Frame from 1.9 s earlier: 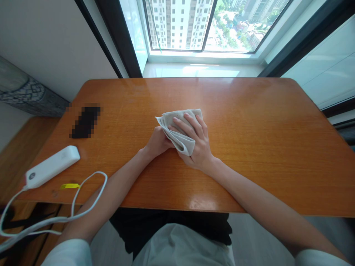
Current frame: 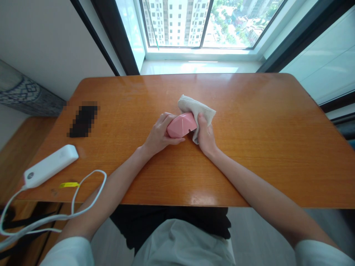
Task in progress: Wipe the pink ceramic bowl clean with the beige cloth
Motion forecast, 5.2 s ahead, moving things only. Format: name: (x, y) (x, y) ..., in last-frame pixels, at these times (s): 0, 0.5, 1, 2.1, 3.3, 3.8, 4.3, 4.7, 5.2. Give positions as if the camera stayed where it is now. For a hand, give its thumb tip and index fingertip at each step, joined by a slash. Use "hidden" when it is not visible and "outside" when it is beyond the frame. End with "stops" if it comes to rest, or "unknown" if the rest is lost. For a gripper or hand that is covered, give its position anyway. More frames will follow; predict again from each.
pink ceramic bowl: (182, 126) (182, 129) (171, 139) (182, 128) hidden (174, 132) (182, 126) (183, 125) (180, 127)
beige cloth: (197, 112) (195, 117) (181, 126) (197, 112) (174, 131) (181, 121) (197, 111) stops
left hand: (186, 140)/(180, 121) (187, 147)/(183, 118) (186, 145)/(185, 131) (184, 138)/(181, 121) (181, 141)/(180, 128) (184, 138)/(176, 127) (183, 137)/(179, 120) stops
right hand: (200, 113)/(190, 121) (192, 128)/(189, 110) (175, 145)/(170, 120) (197, 115)/(189, 122) (165, 155)/(157, 132) (177, 137)/(173, 116) (198, 115)/(188, 119) (202, 109)/(191, 117) (194, 122)/(186, 114)

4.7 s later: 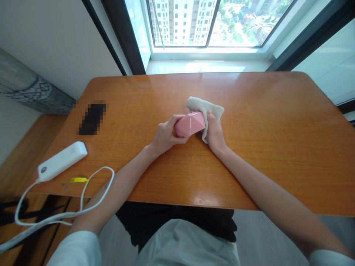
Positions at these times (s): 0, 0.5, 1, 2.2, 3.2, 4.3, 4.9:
pink ceramic bowl: (190, 124) (187, 126) hidden hidden (188, 123) hidden (185, 135)
beige cloth: (206, 112) (204, 111) (185, 125) (184, 125) (206, 110) (189, 126) (192, 124)
left hand: (188, 137)/(185, 119) (187, 136)/(184, 119) (189, 135)/(180, 130) (185, 129)/(177, 132) (188, 135)/(182, 116) (188, 141)/(191, 134) (189, 141)/(184, 133)
right hand: (210, 108)/(198, 116) (202, 121)/(194, 113) (180, 143)/(175, 121) (176, 146)/(168, 126) (208, 111)/(196, 115) (185, 140)/(180, 119) (188, 137)/(184, 118)

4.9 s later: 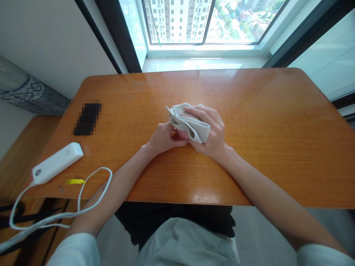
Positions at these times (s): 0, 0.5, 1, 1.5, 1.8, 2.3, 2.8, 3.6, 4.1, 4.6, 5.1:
pink ceramic bowl: (182, 134) (186, 128) (189, 124) (192, 124) (191, 124) (185, 126) (180, 128) (188, 120) (189, 120) (188, 121) (186, 122)
beige cloth: (189, 122) (197, 115) (205, 106) (206, 109) (208, 109) (184, 125) (189, 117) (206, 107) (206, 107) (205, 107) (181, 126)
left hand: (187, 139)/(182, 132) (193, 138)/(187, 121) (192, 139)/(186, 120) (191, 138)/(186, 119) (192, 139)/(186, 116) (184, 133)/(177, 134) (189, 136)/(182, 122) (190, 135)/(182, 117) (189, 135)/(181, 116) (191, 136)/(182, 115) (183, 129)/(176, 126)
right hand: (185, 135)/(181, 116) (197, 123)/(190, 110) (205, 111)/(198, 117) (213, 105)/(201, 113) (214, 108)/(199, 114) (177, 147)/(172, 124) (189, 132)/(182, 112) (209, 107)/(199, 115) (204, 108)/(202, 117) (206, 116)/(200, 109) (184, 142)/(169, 130)

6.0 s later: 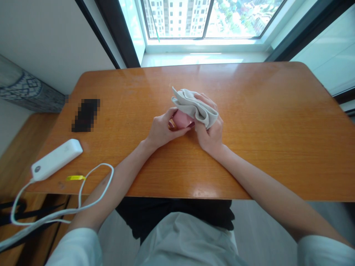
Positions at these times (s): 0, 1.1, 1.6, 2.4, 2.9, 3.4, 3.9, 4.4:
pink ceramic bowl: (184, 119) (186, 113) (180, 118) (181, 117) (182, 116) (185, 113) stops
beige cloth: (195, 106) (205, 103) (192, 107) (182, 117) (196, 106) (208, 101) (206, 102) (203, 107)
left hand: (191, 130)/(181, 113) (188, 128)/(179, 107) (189, 128)/(180, 111) (184, 126)/(174, 123) (189, 127)/(180, 109) (187, 127)/(179, 108) (187, 126)/(178, 108) (187, 126)/(176, 109)
right hand: (197, 118)/(192, 101) (204, 104)/(199, 109) (200, 121)/(191, 104) (183, 132)/(172, 121) (198, 116)/(191, 103) (208, 102)/(202, 112) (204, 104)/(200, 111) (198, 112)/(201, 119)

